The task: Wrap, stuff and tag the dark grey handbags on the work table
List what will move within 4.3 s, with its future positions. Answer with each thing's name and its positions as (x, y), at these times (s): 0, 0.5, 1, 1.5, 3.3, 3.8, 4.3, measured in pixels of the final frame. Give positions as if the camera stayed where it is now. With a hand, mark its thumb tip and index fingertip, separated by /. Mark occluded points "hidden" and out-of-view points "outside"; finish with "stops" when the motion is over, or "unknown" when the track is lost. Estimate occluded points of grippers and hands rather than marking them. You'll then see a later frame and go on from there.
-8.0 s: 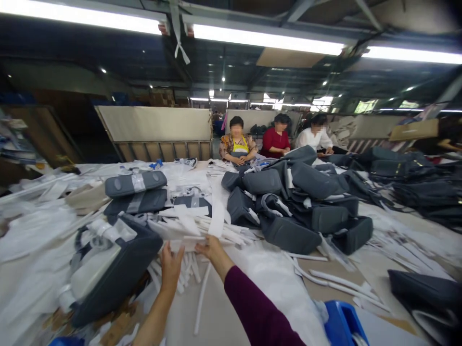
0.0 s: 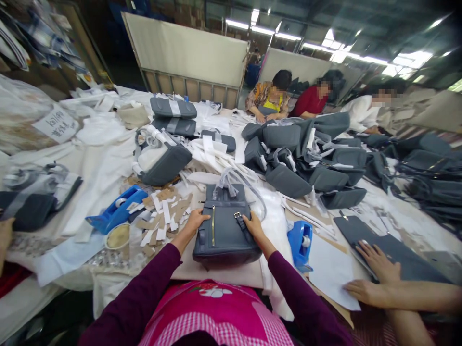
dark grey handbag with gold zipper: (225, 228) (216, 229) (221, 230) (221, 229) (214, 224) stops
left hand: (212, 216)/(210, 213) (208, 198)/(210, 192) (231, 212)/(234, 201) (236, 187)/(237, 186) (158, 153)/(166, 160) (174, 200)/(172, 197) (198, 228)/(193, 221)
right hand: (243, 216)/(244, 213) (252, 193)/(259, 182) (245, 173)/(247, 170) (211, 162)/(213, 165) (257, 183)/(260, 186) (253, 208)/(256, 204) (235, 233)/(239, 222)

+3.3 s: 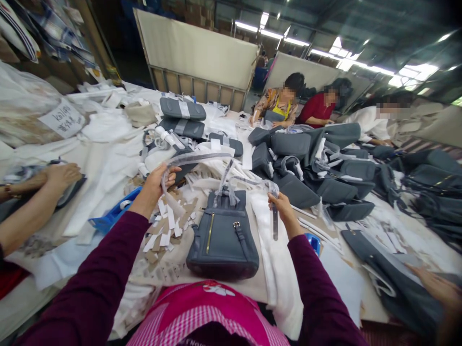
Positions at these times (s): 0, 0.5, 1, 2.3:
left hand: (170, 159)/(178, 166) (181, 206)/(179, 203) (206, 238)/(200, 229) (201, 240)/(199, 236)
right hand: (268, 194)/(271, 197) (261, 219)/(265, 214) (243, 244)/(247, 233) (248, 250)/(247, 246)

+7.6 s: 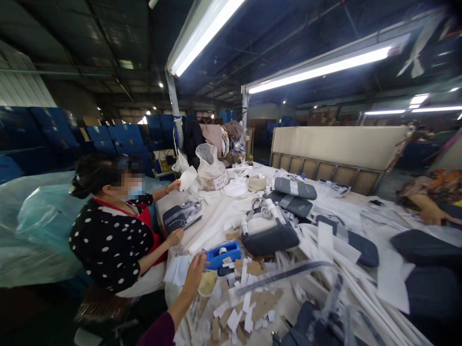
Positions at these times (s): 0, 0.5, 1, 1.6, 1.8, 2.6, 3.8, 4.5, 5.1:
stack of white paper sheets: hidden hidden (208, 257) (223, 260) (226, 258) (227, 253) (239, 283) (256, 282) (254, 265)
small white paper sheet: hidden hidden hidden hidden hidden hidden (301, 309) outside outside
left hand: (205, 256)/(207, 254) (210, 265)/(213, 265) (185, 285)/(186, 287) (197, 262)/(194, 273) (209, 262)/(205, 269) (206, 256)/(198, 257) (226, 277)/(221, 264) (264, 313)/(259, 296) (254, 279)/(256, 269)

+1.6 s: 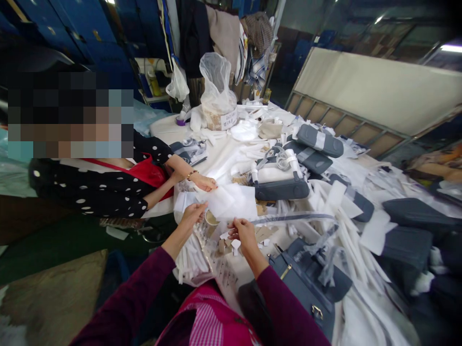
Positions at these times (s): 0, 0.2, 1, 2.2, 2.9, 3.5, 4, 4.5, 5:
dark grey handbag with gold zipper: (303, 293) (303, 293) (303, 293) (303, 293) (303, 293) (303, 293) (303, 293) (303, 293) (322, 323)
stack of white paper sheets: (232, 203) (236, 201) (237, 197) (250, 224) (259, 221) (259, 208) (255, 211) stops
small white paper sheet: hidden hidden hidden (310, 252) outside outside outside outside (306, 277)
small white paper sheet: hidden hidden hidden hidden hidden hidden hidden outside (377, 344)
left hand: (208, 203)/(204, 211) (220, 204)/(214, 209) (216, 198)/(207, 198) (243, 223)/(236, 209) (267, 245)/(264, 233) (262, 221)/(264, 213) outside outside (311, 287)/(306, 273)
right hand: (233, 217)/(235, 224) (248, 214)/(251, 222) (251, 216)/(253, 206) (339, 267)/(332, 265) outside outside outside outside (323, 340)/(327, 336)

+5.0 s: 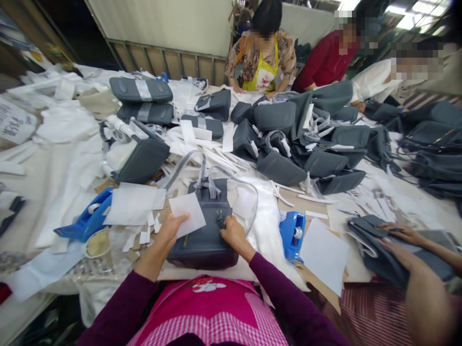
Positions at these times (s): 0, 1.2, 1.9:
small white paper sheet: (187, 213) (226, 224) (229, 226)
left hand: (191, 217)/(189, 210) (228, 221)/(231, 220) (234, 221)/(232, 218)
right hand: (223, 231)/(224, 226) (233, 224)/(232, 208) (238, 224)/(238, 218)

